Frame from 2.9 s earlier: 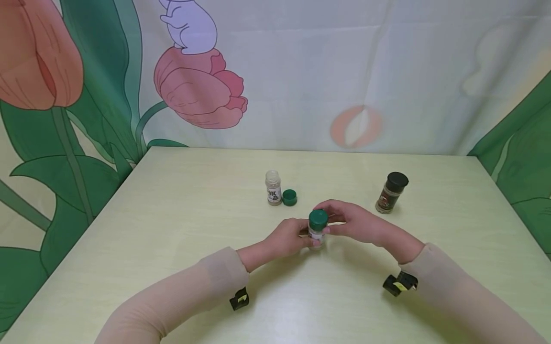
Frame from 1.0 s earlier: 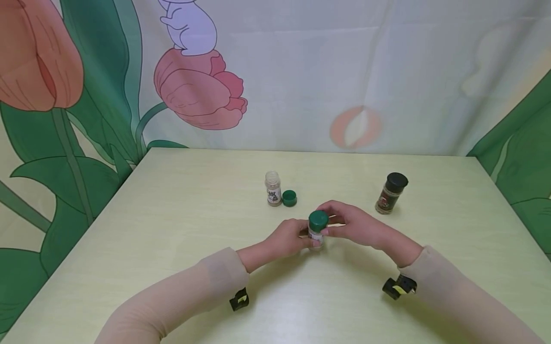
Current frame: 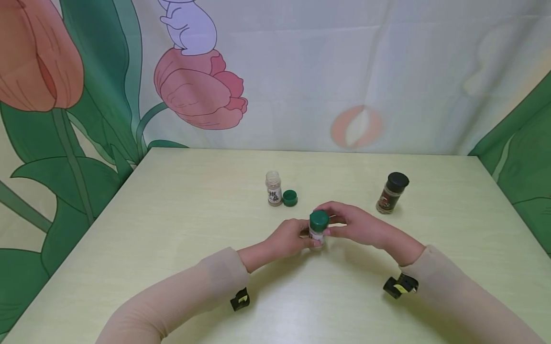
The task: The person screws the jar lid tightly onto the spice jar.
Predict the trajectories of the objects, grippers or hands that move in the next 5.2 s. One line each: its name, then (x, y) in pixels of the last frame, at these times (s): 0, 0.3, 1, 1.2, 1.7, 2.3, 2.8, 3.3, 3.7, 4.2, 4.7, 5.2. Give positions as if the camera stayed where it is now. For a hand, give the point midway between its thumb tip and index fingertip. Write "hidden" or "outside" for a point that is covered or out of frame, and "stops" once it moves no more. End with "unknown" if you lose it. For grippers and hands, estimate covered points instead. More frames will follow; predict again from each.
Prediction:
clear spice jar with white label: (317, 236) (317, 236) (317, 236) (317, 236) (316, 236) (316, 235) (318, 234) (319, 235) (319, 234) (327, 225) (335, 207) (337, 198)
green jar lid: (319, 220) (320, 220) (319, 220) (318, 220) (319, 220) (319, 220) (320, 219) (320, 219) (321, 218) (329, 209) (336, 192) (338, 182)
right hand: (307, 218) (307, 219) (308, 218) (307, 217) (307, 218) (307, 218) (308, 217) (315, 219) (333, 231) (344, 231) (352, 230) (355, 229)

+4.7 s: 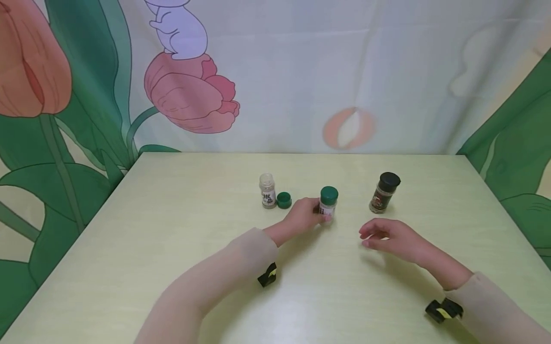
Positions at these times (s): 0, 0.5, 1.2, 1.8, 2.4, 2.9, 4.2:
clear spice jar with white label: (327, 210) (329, 201) (329, 195) stops
green jar lid: (329, 195) (331, 185) (331, 179) stops
left hand: (318, 209) (320, 199) (319, 194) (311, 191) (278, 211) (254, 200) (263, 186)
right hand: (344, 233) (348, 232) (348, 232) (337, 226) (306, 207) (287, 199) (279, 193)

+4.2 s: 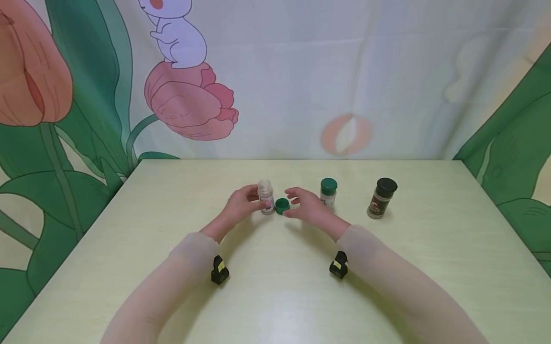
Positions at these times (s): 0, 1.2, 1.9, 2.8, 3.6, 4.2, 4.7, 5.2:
clear spice jar with black lettering: (266, 198) (266, 198) (266, 199) (269, 207) (282, 224) (294, 236) (308, 242) (317, 242)
green jar lid: (282, 205) (282, 205) (285, 207) (293, 211) (313, 223) (330, 229) (342, 234) (342, 234)
left hand: (262, 192) (263, 195) (262, 196) (265, 203) (278, 221) (289, 232) (302, 236) (310, 237)
right hand: (277, 198) (275, 202) (277, 204) (284, 207) (301, 217) (315, 223) (326, 228) (326, 229)

